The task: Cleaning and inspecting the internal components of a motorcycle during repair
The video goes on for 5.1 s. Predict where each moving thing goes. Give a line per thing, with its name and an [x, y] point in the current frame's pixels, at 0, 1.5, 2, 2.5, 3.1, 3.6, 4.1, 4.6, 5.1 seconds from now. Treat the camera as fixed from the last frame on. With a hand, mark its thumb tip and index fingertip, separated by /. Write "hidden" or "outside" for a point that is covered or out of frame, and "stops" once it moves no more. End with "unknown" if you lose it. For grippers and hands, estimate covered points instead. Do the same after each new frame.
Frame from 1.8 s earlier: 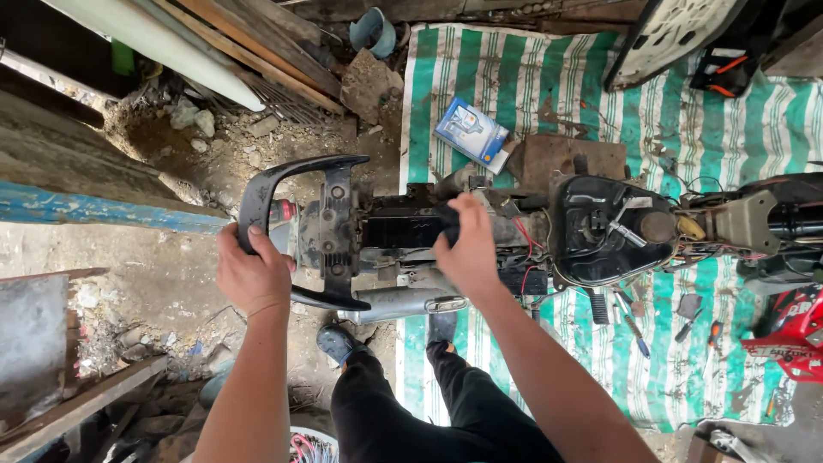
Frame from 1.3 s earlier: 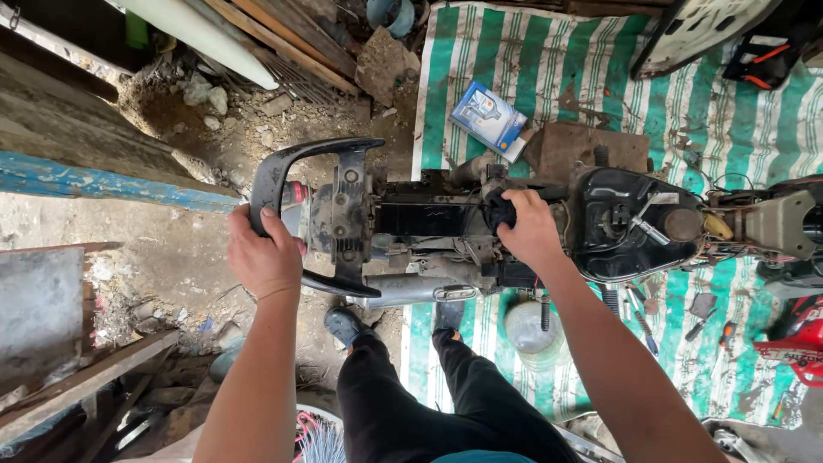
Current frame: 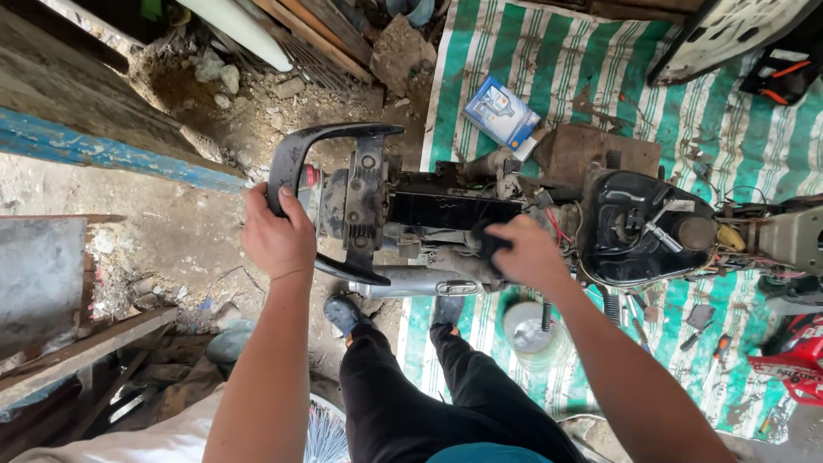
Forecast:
black cleaning rag: [490, 243] [467, 242] [519, 196] [508, 198] [477, 240] [563, 271] [567, 282] [568, 273] [505, 207]
left hand: [285, 191]/[268, 188] [288, 193]/[271, 189] [288, 199]/[273, 196] [296, 208]/[265, 194] [426, 199]/[424, 173] [495, 207]/[479, 197] [491, 192]/[480, 186] [483, 194]/[479, 185] [499, 144]/[504, 152]
right hand: [499, 255]/[487, 233] [473, 264]/[474, 242] [519, 210]/[527, 187] [511, 213]/[511, 187] [485, 263]/[474, 245] [581, 283]/[577, 267] [589, 293]/[584, 282] [588, 285]/[582, 274] [478, 217]/[489, 200]

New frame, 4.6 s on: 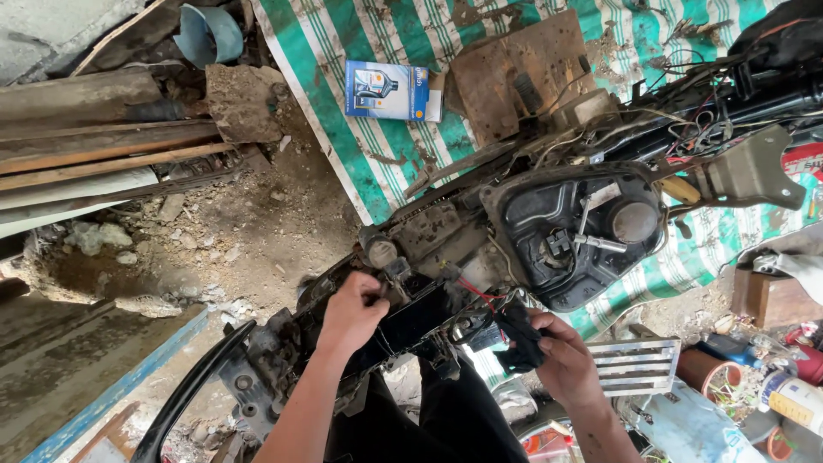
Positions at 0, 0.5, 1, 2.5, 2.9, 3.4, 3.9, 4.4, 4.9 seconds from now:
black cleaning rag: [518, 337] [415, 311] [410, 309] [406, 305] [404, 303] [407, 293] [431, 307] [318, 351] [345, 303]
left hand: [387, 305]/[380, 287] [375, 224]/[387, 222] [404, 241]/[405, 243] [357, 232]/[348, 255] [359, 224]/[350, 246] [333, 239]/[333, 251] [142, 428]/[167, 369] outside/[101, 419] [188, 413]/[120, 386]
right hand: [543, 343]/[533, 330] [393, 345]/[393, 322] [393, 341]/[394, 317] [411, 325]/[410, 318] [409, 324]/[409, 317] [415, 311]/[409, 303] [441, 330]/[434, 296] [334, 368]/[313, 335] [372, 310]/[346, 307]

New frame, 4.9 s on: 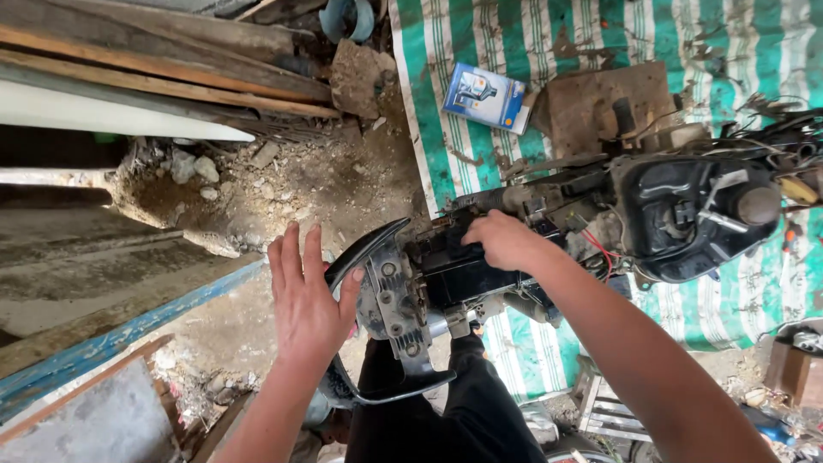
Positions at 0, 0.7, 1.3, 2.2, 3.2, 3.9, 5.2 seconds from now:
black cleaning rag: [464, 240] [433, 237] [417, 243] [431, 239] [428, 249] [442, 235] [471, 215]
left hand: [360, 272]/[314, 232] [357, 264]/[321, 228] [355, 257]/[322, 224] [353, 256]/[324, 226] [350, 254]/[323, 228] stops
right hand: [491, 250]/[463, 245] [444, 246]/[430, 230] [429, 265]/[406, 244] [458, 247]/[442, 242] [437, 256]/[428, 255] [447, 235]/[445, 234] [488, 229]/[472, 222]

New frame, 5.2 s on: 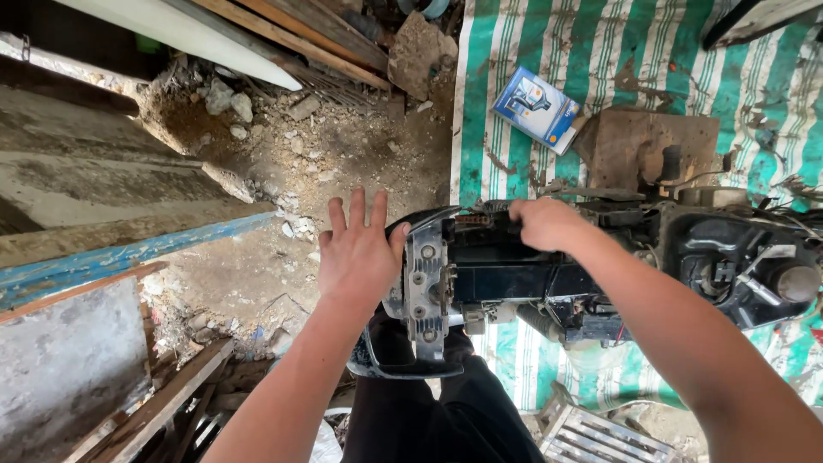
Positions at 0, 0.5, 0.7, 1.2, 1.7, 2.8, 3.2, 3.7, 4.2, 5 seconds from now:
black cleaning rag: [512, 220] [508, 212] [501, 213] [484, 277] [430, 306] [438, 218] [422, 242] [458, 307] [443, 349] [473, 356]
left hand: [406, 224]/[380, 196] [405, 222]/[381, 195] [409, 221]/[382, 193] [404, 220]/[381, 192] [402, 221]/[386, 193] [390, 212]/[379, 184] [395, 209]/[382, 183] [396, 210]/[383, 184] stops
right hand: [527, 238]/[510, 227] [505, 232]/[512, 233] [506, 236]/[506, 221] [485, 292]/[486, 261] [436, 335]/[420, 317] [419, 233]/[446, 197] [412, 262]/[421, 228] [464, 321]/[441, 289] [467, 368]/[439, 373] [464, 370]/[473, 340]

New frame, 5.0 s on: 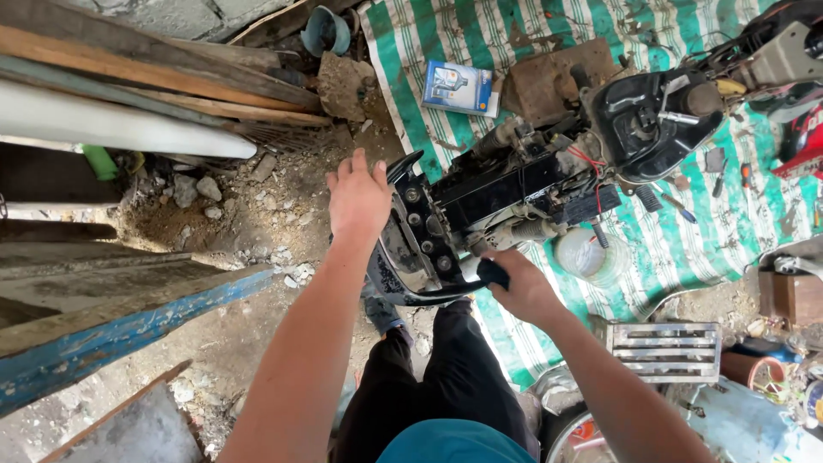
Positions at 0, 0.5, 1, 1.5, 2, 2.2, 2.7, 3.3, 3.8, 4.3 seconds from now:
black cleaning rag: [492, 273] [502, 226] [494, 232] [506, 256] [559, 310] [591, 306] [701, 286] [804, 293] [659, 266] hidden
left hand: [376, 163]/[357, 152] [379, 163]/[354, 153] [382, 164]/[359, 153] [376, 167]/[355, 157] [416, 185]/[408, 161] [501, 297]/[496, 269] [630, 322]/[628, 312] [568, 379]/[558, 377] [616, 306]/[601, 308] [598, 264]/[585, 254]
right hand: [490, 288]/[486, 259] [498, 227]/[518, 219] [481, 237]/[499, 220] [510, 259]/[513, 248] [560, 325]/[564, 311] [601, 306]/[595, 304] [710, 285]/[698, 278] [819, 284]/[813, 290] [668, 275]/[671, 272] [584, 249]/[585, 247]

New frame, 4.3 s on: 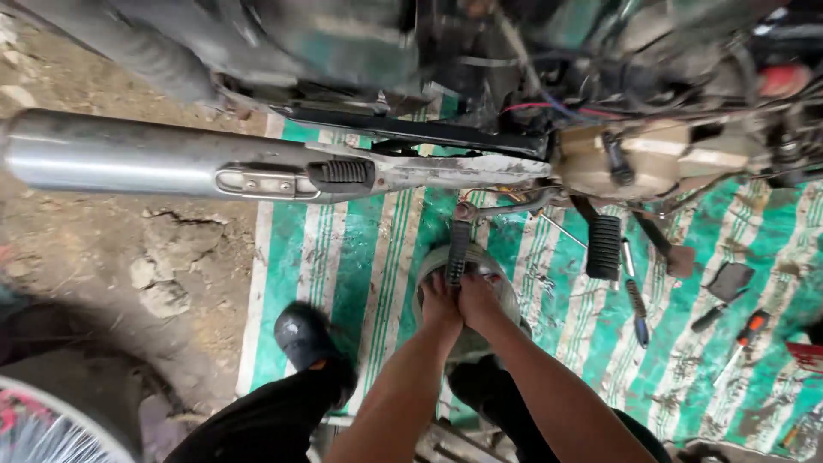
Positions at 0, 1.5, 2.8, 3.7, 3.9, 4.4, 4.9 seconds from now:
black cleaning rag: hidden hidden hidden [499, 295] [493, 297] [469, 298] [467, 304]
left hand: [458, 310]/[455, 285] [427, 265]/[422, 256] [437, 283]/[445, 268] [461, 270]/[468, 256] [481, 279]/[483, 275] [467, 263]/[471, 263] [479, 263]/[476, 280]
right hand: [452, 274]/[461, 274] [399, 315]/[388, 289] [447, 260]/[448, 257] [523, 299]/[504, 303] [516, 275]/[493, 280] [468, 287]/[464, 284] [453, 322]/[456, 296]

